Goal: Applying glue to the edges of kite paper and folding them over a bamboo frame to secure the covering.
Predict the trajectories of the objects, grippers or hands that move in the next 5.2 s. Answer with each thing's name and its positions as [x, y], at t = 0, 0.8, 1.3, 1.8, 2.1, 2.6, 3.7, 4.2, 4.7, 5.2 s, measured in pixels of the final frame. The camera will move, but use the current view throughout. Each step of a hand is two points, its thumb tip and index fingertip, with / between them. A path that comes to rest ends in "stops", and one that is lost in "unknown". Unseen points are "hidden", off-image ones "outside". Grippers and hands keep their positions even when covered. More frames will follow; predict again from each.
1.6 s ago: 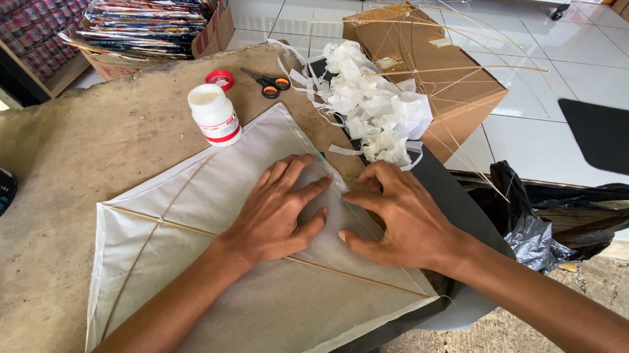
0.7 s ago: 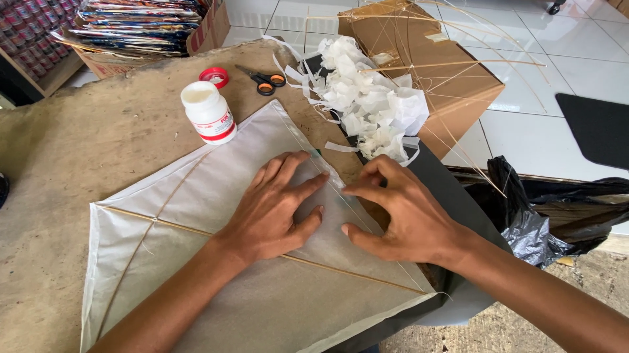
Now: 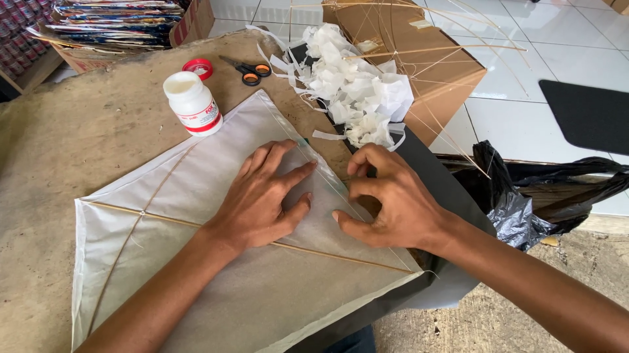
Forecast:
white paper kite with bamboo frame: [223, 232] [229, 236] [235, 238] [239, 233] [238, 231] [221, 199] [186, 218] stops
white glue jar with red label: [194, 105] [194, 105] [194, 105] [190, 104] [192, 101] [161, 81] [136, 96] [133, 96] stops
left hand: [308, 197]/[315, 169] [300, 197]/[301, 152] [183, 127]/[131, 86] [199, 154]/[160, 117] [188, 150]/[168, 124] [145, 142]/[144, 125] [103, 119]/[77, 95] [129, 115]/[88, 82] [140, 112]/[90, 86] [138, 114]/[89, 85]
right hand: [339, 212]/[351, 204] [338, 148]/[331, 145] [217, 111]/[201, 78] [189, 132]/[179, 45] [178, 122]/[170, 43] [148, 97]/[146, 17] [118, 113]/[107, 43] [129, 110]/[125, 89] [125, 114]/[129, 97] [130, 105]/[114, 72]

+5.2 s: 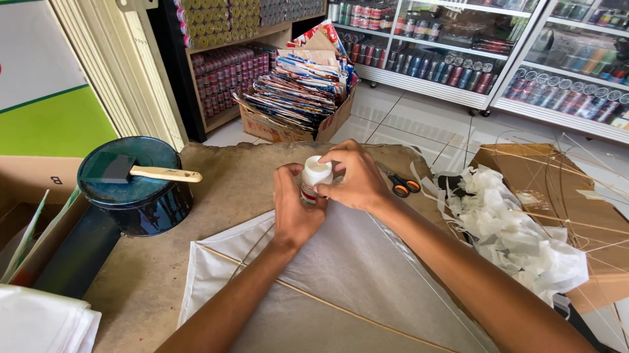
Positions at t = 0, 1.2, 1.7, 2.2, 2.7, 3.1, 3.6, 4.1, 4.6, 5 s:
white paper kite with bamboo frame: [319, 297] [306, 296] [300, 294] stops
left hand: [318, 197]/[301, 169] [409, 298]/[411, 276] [402, 302]/[407, 280] [397, 305]/[409, 280] [397, 306]/[409, 283] [396, 307]/[409, 284] [397, 307]/[410, 286] [402, 309]/[414, 284] stops
right hand: [320, 191]/[319, 165] [447, 330]/[440, 297] [446, 337]/[423, 285] [448, 337]/[422, 286] [449, 337]/[426, 290] [450, 338]/[426, 290] [448, 339]/[427, 290] [446, 335]/[425, 286] [445, 333]/[430, 296] [448, 337]/[425, 285]

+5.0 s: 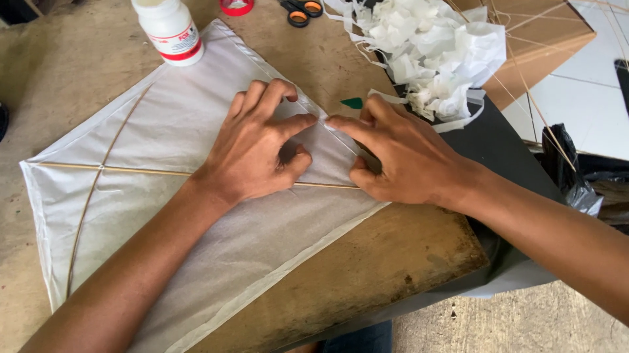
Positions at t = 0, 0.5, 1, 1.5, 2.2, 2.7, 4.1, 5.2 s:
left hand: [302, 152]/[315, 122] [301, 153]/[314, 121] [303, 153]/[317, 120] [303, 155]/[316, 122] [304, 155]/[316, 123] [302, 155]/[316, 122] [303, 154]/[317, 121] [258, 99]/[240, 61]
right hand: [356, 165]/[328, 120] [365, 161]/[378, 162] [348, 176]/[348, 136] [342, 179]/[337, 134] [343, 175]/[327, 127] [346, 180]/[338, 132] [360, 198]/[408, 182] [348, 156]/[333, 116]

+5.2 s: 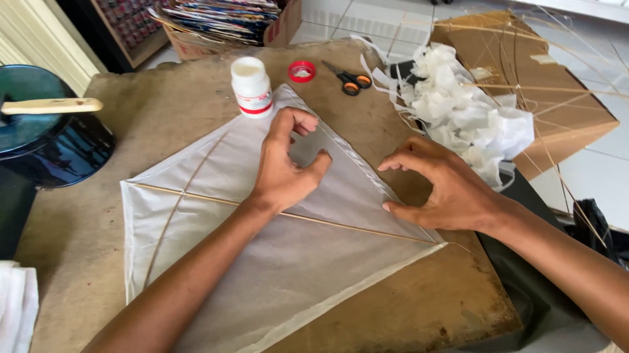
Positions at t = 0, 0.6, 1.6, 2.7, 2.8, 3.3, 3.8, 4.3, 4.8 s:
left hand: [320, 151]/[313, 122] [243, 115]/[213, 84] [249, 114]/[220, 80] [399, 241]/[400, 207] [397, 240]/[401, 207] [386, 230]/[393, 209] [382, 233]/[390, 201] stops
right hand: [391, 206]/[383, 172] [267, 102]/[259, 60] [244, 103]/[246, 74] [426, 238]/[418, 212] [425, 238]/[414, 212] [416, 240]/[412, 219] [416, 242]/[408, 217] [418, 241]/[400, 206] [423, 238]/[430, 235]

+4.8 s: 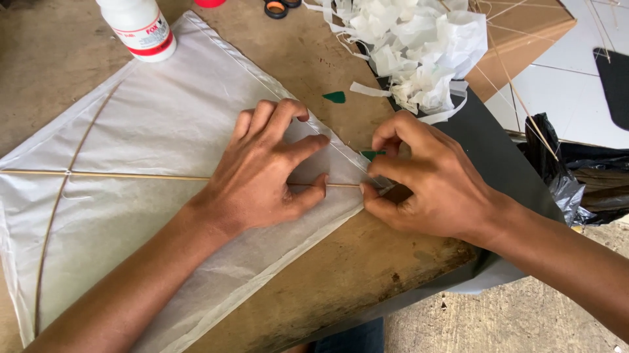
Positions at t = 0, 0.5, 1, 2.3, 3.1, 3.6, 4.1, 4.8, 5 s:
left hand: [322, 179]/[326, 145] [322, 179]/[325, 147] [324, 180]/[328, 144] [325, 182]/[328, 143] [327, 181]/[328, 140] [314, 164]/[308, 109] [152, 69]/[74, 15] [141, 70]/[59, 10] [140, 71]/[62, 15]
right hand: [365, 181]/[373, 176] [363, 194]/[363, 173] [368, 200]/[366, 178] [361, 209]/[351, 158] [361, 191]/[357, 162] [357, 190]/[339, 154] [243, 65]/[215, 24] [124, 43]/[123, 14] [124, 43]/[126, 16]

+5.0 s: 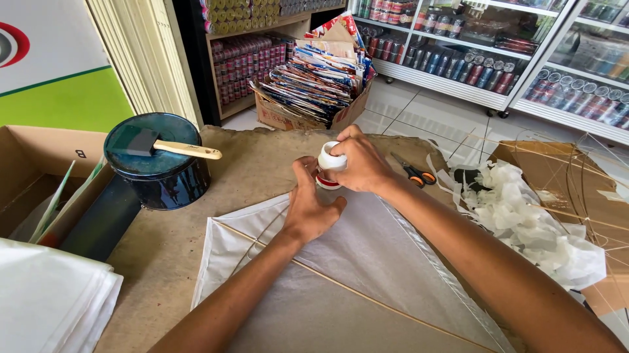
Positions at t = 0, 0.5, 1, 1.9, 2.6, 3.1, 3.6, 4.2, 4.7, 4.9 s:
white paper kite with bamboo frame: [329, 280] [329, 280] [329, 280] [344, 285] stops
left hand: [340, 202]/[315, 162] [343, 205]/[320, 163] [430, 296]/[434, 275] outside/[484, 345] outside/[486, 349] outside stops
right hand: [324, 177]/[330, 162] [337, 178]/[341, 153] [477, 313]/[468, 268] outside outside outside outside outside outside outside/[494, 344]

